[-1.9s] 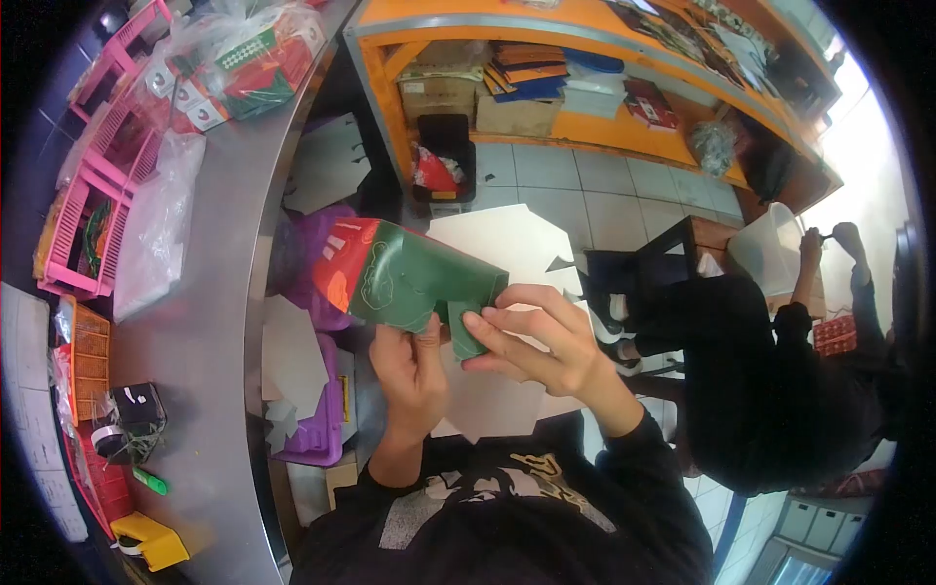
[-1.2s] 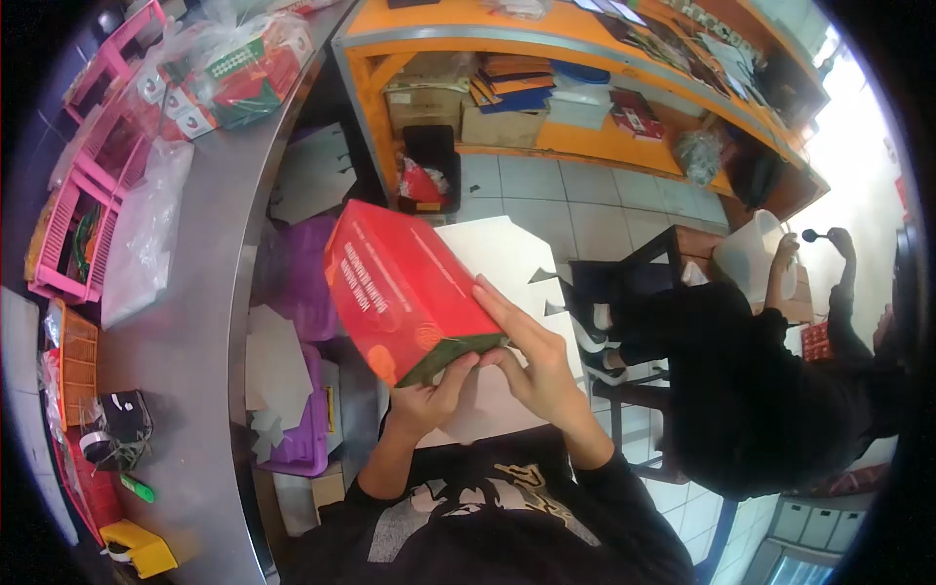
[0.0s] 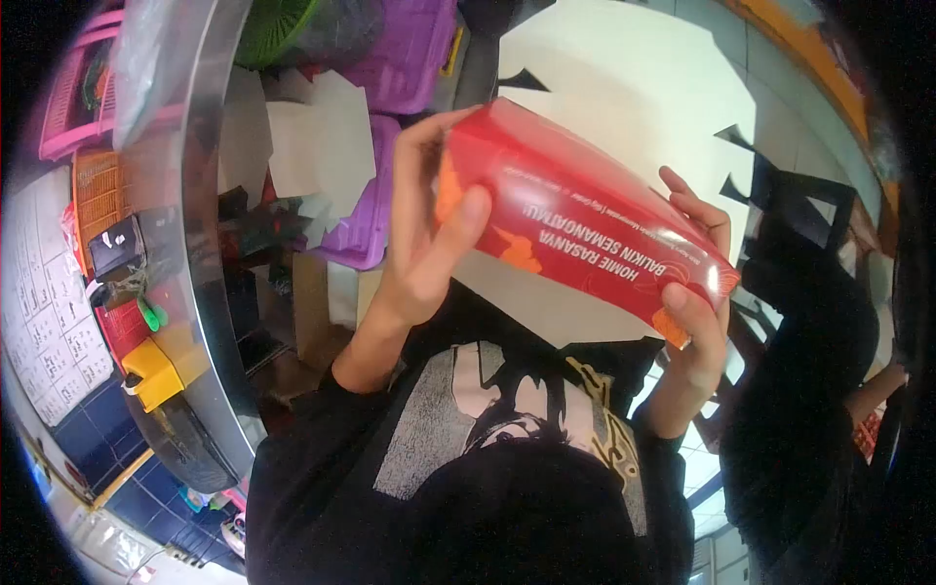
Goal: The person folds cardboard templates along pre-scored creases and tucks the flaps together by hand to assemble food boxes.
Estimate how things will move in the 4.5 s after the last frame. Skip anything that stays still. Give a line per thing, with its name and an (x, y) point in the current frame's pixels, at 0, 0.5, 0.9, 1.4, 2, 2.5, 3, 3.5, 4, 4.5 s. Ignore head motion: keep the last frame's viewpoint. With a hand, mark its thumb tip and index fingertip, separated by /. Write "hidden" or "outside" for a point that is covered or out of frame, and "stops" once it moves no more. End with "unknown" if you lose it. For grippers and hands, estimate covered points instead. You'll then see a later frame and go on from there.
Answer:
red and green cardboard food box: (582, 227) (376, 201) (279, 145) (291, 138) (305, 152) stops
red and green cardboard food box: (629, 124) (629, 124) (629, 124) (631, 144) (689, 145) (378, 137) (339, 62) (447, 103) (716, 223) (582, 307)
left hand: (477, 188)/(462, 122) (256, 205)/(290, 159) (228, 195)/(225, 191) (222, 181)/(221, 183) (678, 270)/(679, 215) (245, 283)/(286, 195) (397, 472)/(404, 257) (472, 343)/(508, 226) (567, 446)/(588, 413) (554, 450)/(592, 422)
right hand: (663, 290)/(675, 194) (547, 238)/(567, 108) (770, 211)/(786, 191) (689, 247)/(748, 234) (726, 308)/(760, 262) (552, 556)/(515, 553) (543, 431)/(564, 504) (553, 411)/(597, 451) (676, 509)/(742, 513) (569, 497)/(549, 480)

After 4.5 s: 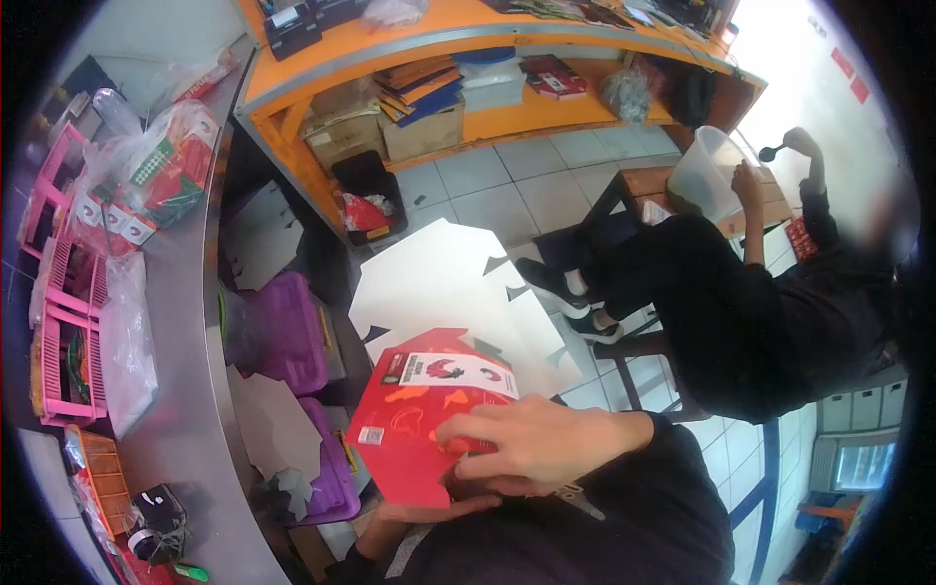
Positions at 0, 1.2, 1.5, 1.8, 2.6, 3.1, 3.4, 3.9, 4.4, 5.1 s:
red and green cardboard food box: (436, 409) (423, 386) (426, 384) (444, 345) (439, 390) (458, 394) (457, 397) (361, 339) (352, 379) (363, 386)
left hand: (492, 484)/(493, 454) (407, 438)/(402, 406) (374, 424)/(379, 393) (379, 499)/(390, 384) (470, 451)/(477, 424) (450, 433)/(472, 440) (467, 442)/(473, 435) (349, 417)/(323, 386) (385, 415)/(341, 395) (432, 426)/(434, 399)
right hand: (492, 480)/(457, 467) (475, 497)/(427, 446) (443, 474)/(411, 449) (521, 406)/(538, 318) (482, 429)/(484, 403) (457, 403)/(443, 381) (471, 436)/(465, 418) (439, 454)/(433, 430) (424, 420)/(409, 400) (448, 405)/(438, 338)

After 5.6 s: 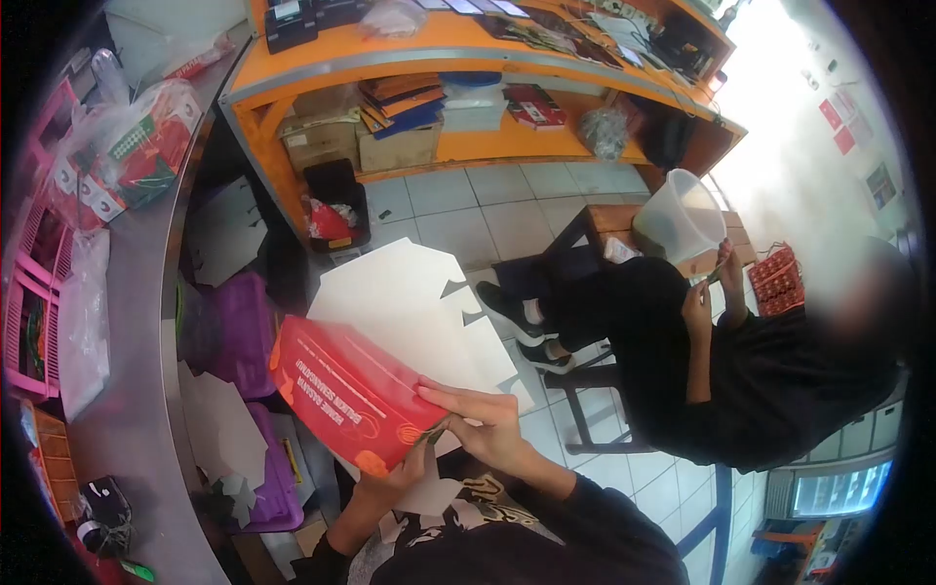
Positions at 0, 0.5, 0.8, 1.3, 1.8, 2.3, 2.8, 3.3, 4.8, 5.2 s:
red and green cardboard food box: (358, 398) (411, 345) (412, 396) (427, 388) (403, 404) (210, 400) hidden hidden hidden hidden
red and green cardboard food box: (421, 319) (421, 319) (421, 319) (421, 319) (421, 319) (421, 319) (386, 316) (376, 331) (290, 369) (293, 423)
left hand: (423, 435)/(423, 414) (427, 434)/(412, 406) (344, 412)/(317, 343) (360, 397)/(340, 346) (328, 425)/(330, 367) (162, 438)/(178, 426) (145, 370)/(154, 368) (163, 355)/(160, 341) (361, 398)/(364, 371) (445, 472)/(449, 445)
right hand: (440, 420)/(425, 382) (496, 404)/(476, 330) (486, 419)/(452, 353) (488, 397)/(470, 350) (466, 393)/(441, 351) (534, 311)/(526, 292) (478, 375)/(507, 332) (483, 369)/(501, 342) (397, 422)/(377, 402) (475, 413)/(467, 360)

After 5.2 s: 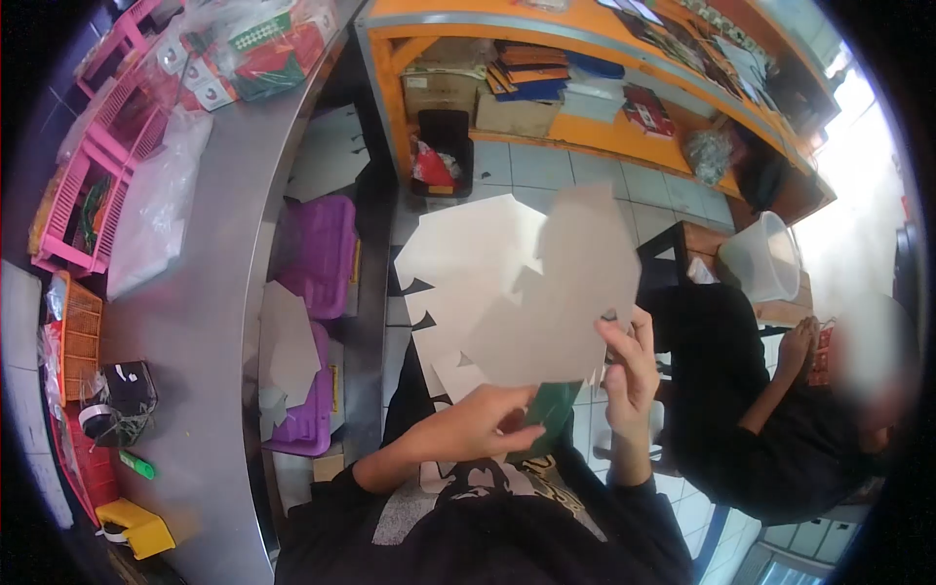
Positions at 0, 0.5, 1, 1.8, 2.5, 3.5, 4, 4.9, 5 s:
red and green cardboard food box: (556, 314) (508, 340) (512, 304) (593, 299) (533, 324) (499, 251) (562, 249) (569, 290) (588, 278)
left hand: (536, 427)/(545, 402) (540, 427)/(543, 411) (509, 375)/(507, 353) (517, 413)/(512, 331) (510, 388)/(511, 378) (455, 302)/(441, 268) (450, 305)/(450, 276) (497, 360)/(490, 317) (520, 371)/(518, 324)
right hand: (597, 372)/(600, 321) (550, 425)/(542, 404) (500, 431)/(504, 396) (674, 300)/(647, 265) (604, 391)/(599, 369) (520, 382)/(540, 355) (555, 374)/(558, 358) (580, 361)/(613, 301) (576, 358)/(604, 292)

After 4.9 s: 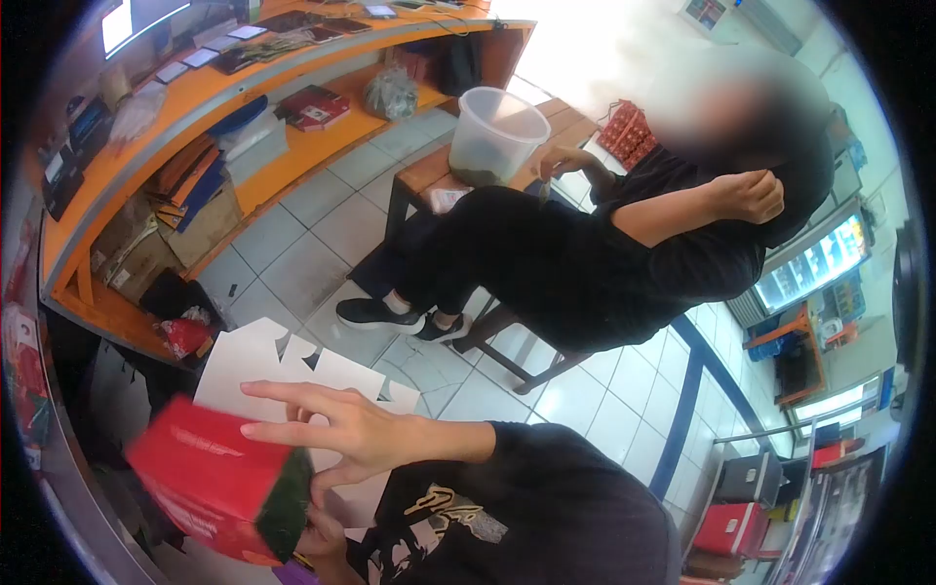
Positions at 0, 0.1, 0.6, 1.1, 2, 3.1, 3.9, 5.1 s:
red and green cardboard food box: (222, 480) (224, 456) (246, 478) (269, 409) (272, 429) (107, 484) stops
red and green cardboard food box: (300, 380) (300, 380) (300, 380) (300, 380) (300, 380) (300, 380) (264, 416) (211, 533)
left hand: (298, 502)/(260, 481) (317, 497)/(277, 469) (325, 484)/(290, 465) (227, 510)/(183, 479) (231, 456)/(211, 432) (101, 518)/(116, 517) (201, 454)/(192, 444) (210, 543)/(220, 526)
right hand: (313, 485)/(265, 441) (320, 473)/(265, 426) (333, 467)/(292, 443) (343, 436)/(317, 359) (305, 408)/(300, 380) (334, 374)/(340, 323) (341, 381)/(335, 363) (329, 556)/(273, 547)

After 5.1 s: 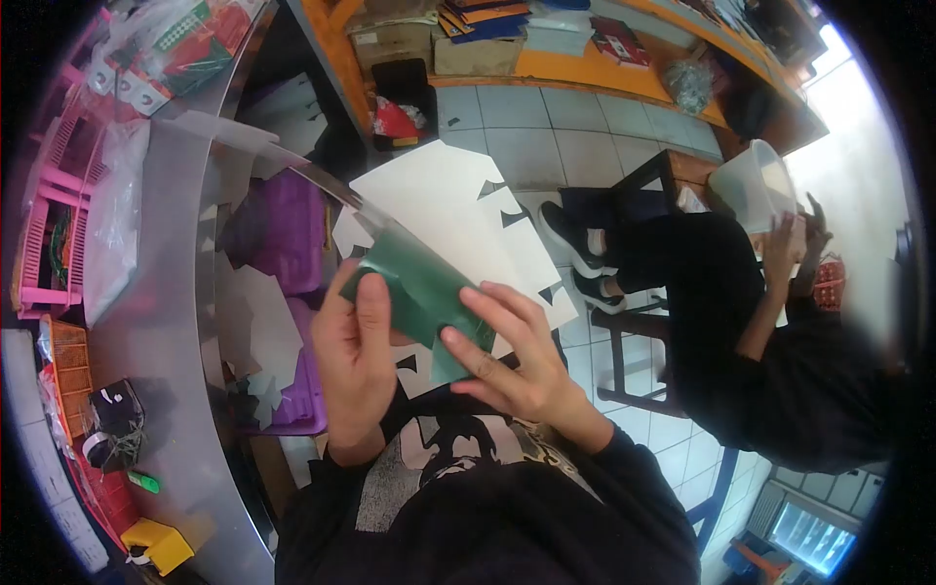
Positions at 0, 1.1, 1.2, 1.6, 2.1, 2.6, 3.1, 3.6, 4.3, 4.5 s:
red and green cardboard food box: (388, 271) (489, 271) (505, 250) (508, 224) (468, 219) (565, 231) (487, 247) (504, 270) (486, 296) (483, 300)
left hand: (369, 278)/(392, 273) (483, 349)/(487, 336) (491, 360)/(491, 345) (516, 358)/(483, 304) (468, 299)/(443, 276) (453, 376)/(451, 260) (463, 341)/(478, 316) (477, 358)/(491, 330) (496, 363)/(508, 361) (507, 365)/(520, 346)
right hand: (457, 387)/(441, 337) (502, 334)/(501, 306) (510, 328)/(523, 315) (508, 334)/(516, 314) (481, 391)/(504, 290) (549, 337)/(599, 237) (578, 223)/(601, 197) (529, 349)/(522, 316) (504, 334)/(498, 315) (520, 372)/(502, 354)

